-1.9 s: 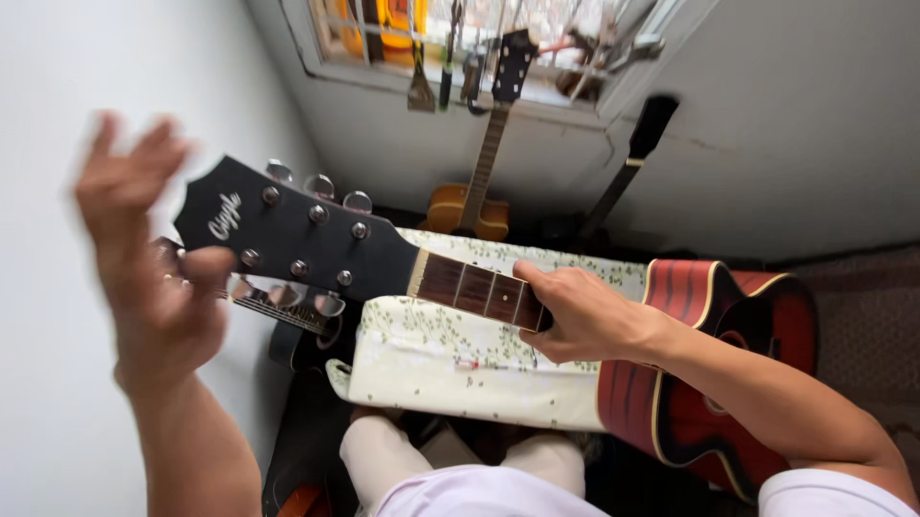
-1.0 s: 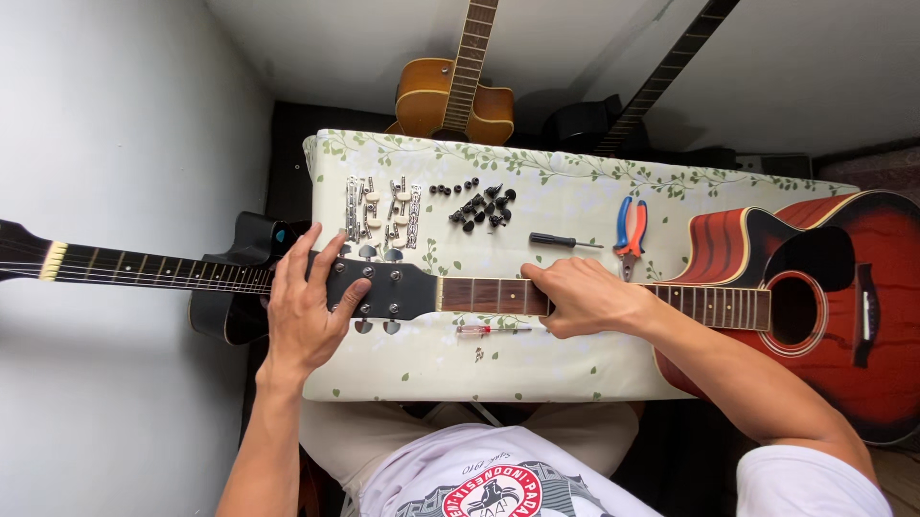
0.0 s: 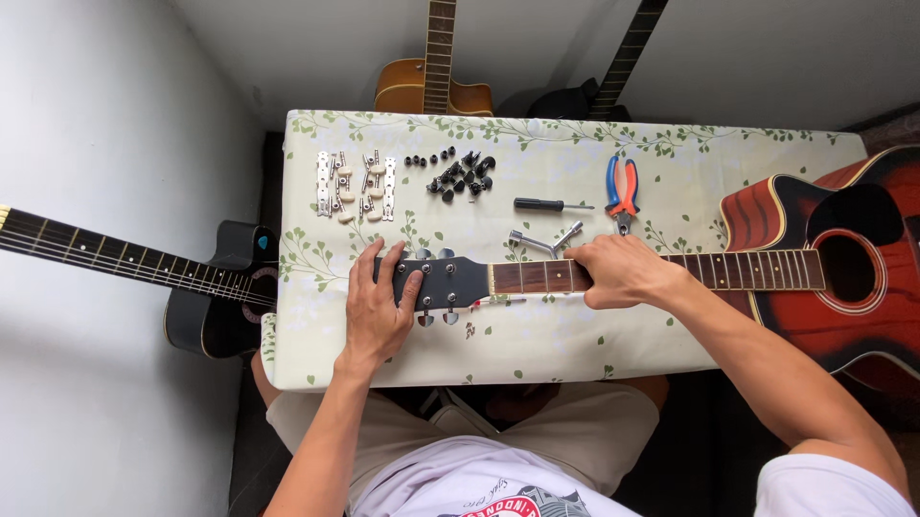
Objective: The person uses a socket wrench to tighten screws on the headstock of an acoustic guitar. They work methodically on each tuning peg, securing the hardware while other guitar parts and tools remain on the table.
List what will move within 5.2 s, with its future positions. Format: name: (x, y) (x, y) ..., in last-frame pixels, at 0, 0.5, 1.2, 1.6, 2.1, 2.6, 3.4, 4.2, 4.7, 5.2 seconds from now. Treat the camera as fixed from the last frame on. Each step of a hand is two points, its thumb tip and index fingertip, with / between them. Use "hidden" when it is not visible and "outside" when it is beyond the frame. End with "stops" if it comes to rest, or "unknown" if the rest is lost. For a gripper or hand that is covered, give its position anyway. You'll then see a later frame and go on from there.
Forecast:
silver Y-shaped socket wrench: (552, 248) (552, 248) (548, 247) (544, 228) (555, 186) (525, 193) (488, 216) (475, 237) (466, 233) (453, 215)
left hand: (416, 274)/(403, 245) (433, 277)/(412, 247) (429, 276)/(416, 254) (427, 280)/(422, 261) (416, 275)/(417, 270) (418, 274)/(419, 271) (479, 247)/(485, 233) (475, 257)/(473, 245) (475, 253)/(476, 246) (468, 241)/(464, 239)
right hand: (604, 292)/(593, 283) (610, 290)/(595, 269) (550, 251)/(553, 238) (546, 239)/(546, 233) (552, 190)/(551, 192) (528, 186)/(525, 177) (490, 223)/(492, 209) (481, 232)/(495, 189) (465, 222)/(468, 211) (454, 206)/(459, 198)

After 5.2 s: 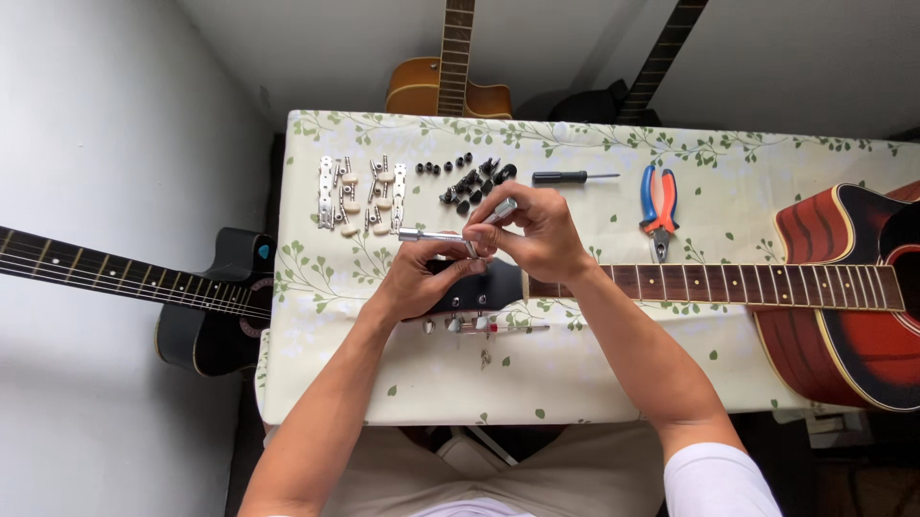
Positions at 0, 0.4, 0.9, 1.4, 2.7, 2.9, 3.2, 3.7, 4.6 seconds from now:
silver Y-shaped socket wrench: (466, 237) (468, 233) (464, 225) (464, 233) (466, 234) (466, 233) (466, 231) (492, 198) (473, 228)
left hand: (483, 265)/(479, 264) (479, 248)/(477, 244) (476, 249)/(475, 243) (480, 255)/(466, 250) (489, 259)/(475, 256) (478, 262)/(461, 251) (489, 260)/(468, 244) (386, 196)/(455, 191) (479, 249)/(478, 239)
right hand: (468, 228)/(474, 218) (471, 217)/(472, 211) (471, 204)/(470, 196) (477, 222)/(464, 176) (461, 244)/(461, 238) (461, 245)/(463, 237) (463, 243)/(467, 237) (498, 205)/(490, 200) (483, 222)/(479, 218)

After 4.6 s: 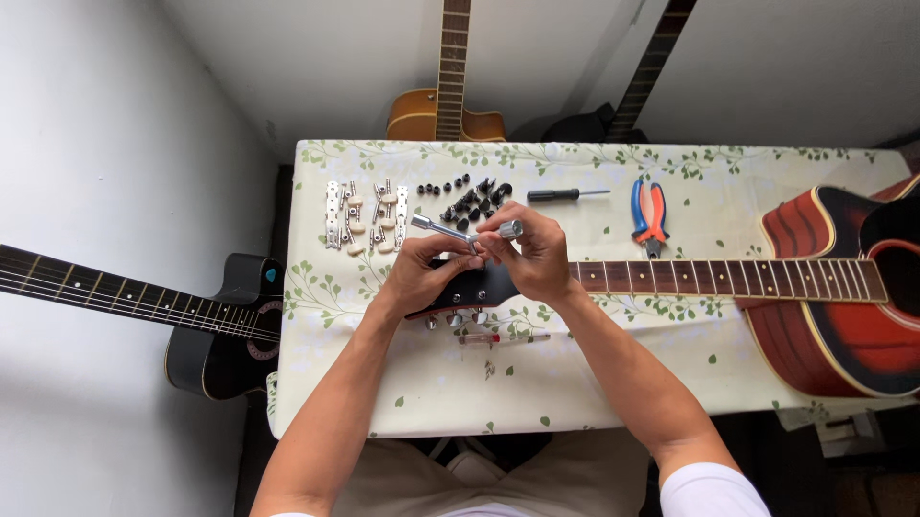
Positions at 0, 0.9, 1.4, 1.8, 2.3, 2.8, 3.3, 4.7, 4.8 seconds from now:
silver Y-shaped socket wrench: (473, 240) (471, 243) (424, 224) (472, 206) (468, 219) (467, 224) (468, 234) (470, 248) (467, 245)
left hand: (479, 261)/(479, 251) (476, 260)/(482, 249) (456, 233)/(454, 223) (469, 253)/(474, 225) (477, 253)/(485, 238) (477, 250)/(483, 237) (479, 259)/(484, 248) (480, 266)/(486, 260) (482, 268)/(488, 258)
right hand: (483, 232)/(479, 230) (476, 233)/(474, 225) (464, 240)/(463, 231) (522, 196)/(516, 191) (509, 208)/(504, 194) (506, 210)/(491, 207) (504, 224)/(492, 223) (491, 244)/(483, 238) (491, 236)/(483, 237)

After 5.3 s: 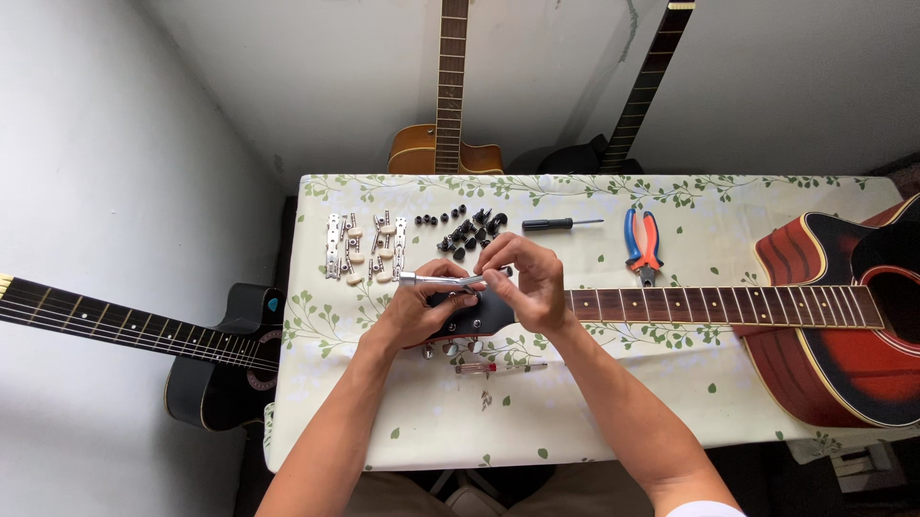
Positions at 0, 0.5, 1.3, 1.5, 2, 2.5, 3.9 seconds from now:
left hand: (477, 300)/(480, 295) (476, 297)/(481, 295) (478, 298)/(487, 290) (482, 298)/(489, 289) (480, 293)/(478, 296) (479, 294)/(477, 298) (464, 303)/(461, 310)
right hand: (482, 270)/(481, 273) (464, 275)/(466, 278) (467, 269)/(469, 271) (467, 271)/(469, 272) (452, 273)/(450, 276) (454, 274)/(450, 274) (446, 295)/(440, 281)

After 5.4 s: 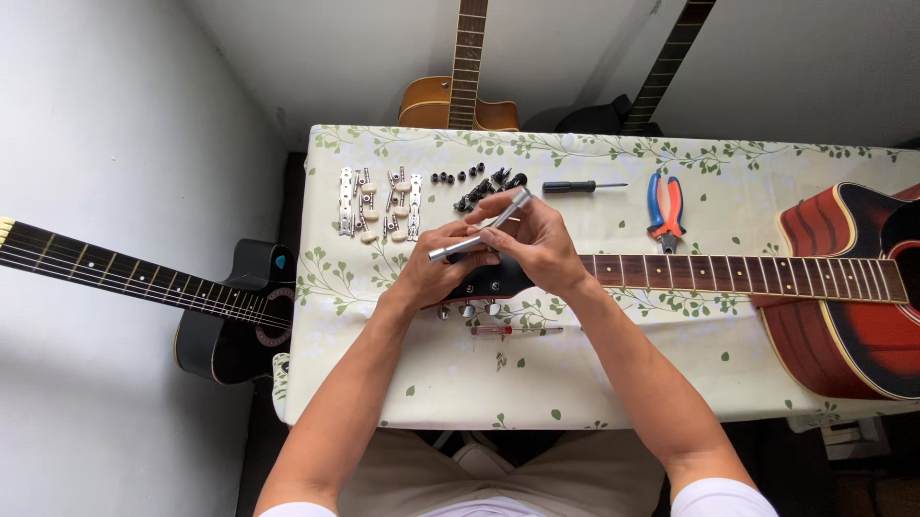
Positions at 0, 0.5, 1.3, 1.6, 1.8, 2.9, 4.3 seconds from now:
left hand: (497, 259)/(498, 250) (493, 260)/(491, 258) (491, 254)/(478, 268) (486, 251)/(485, 264) (490, 254)/(492, 263) (502, 258)/(495, 257) (492, 259)/(479, 259)
right hand: (484, 232)/(482, 204) (478, 251)/(496, 241) (480, 238)/(480, 236) (481, 237)/(477, 236) (483, 240)/(479, 240) (481, 244)/(480, 238) (485, 248)/(494, 248)

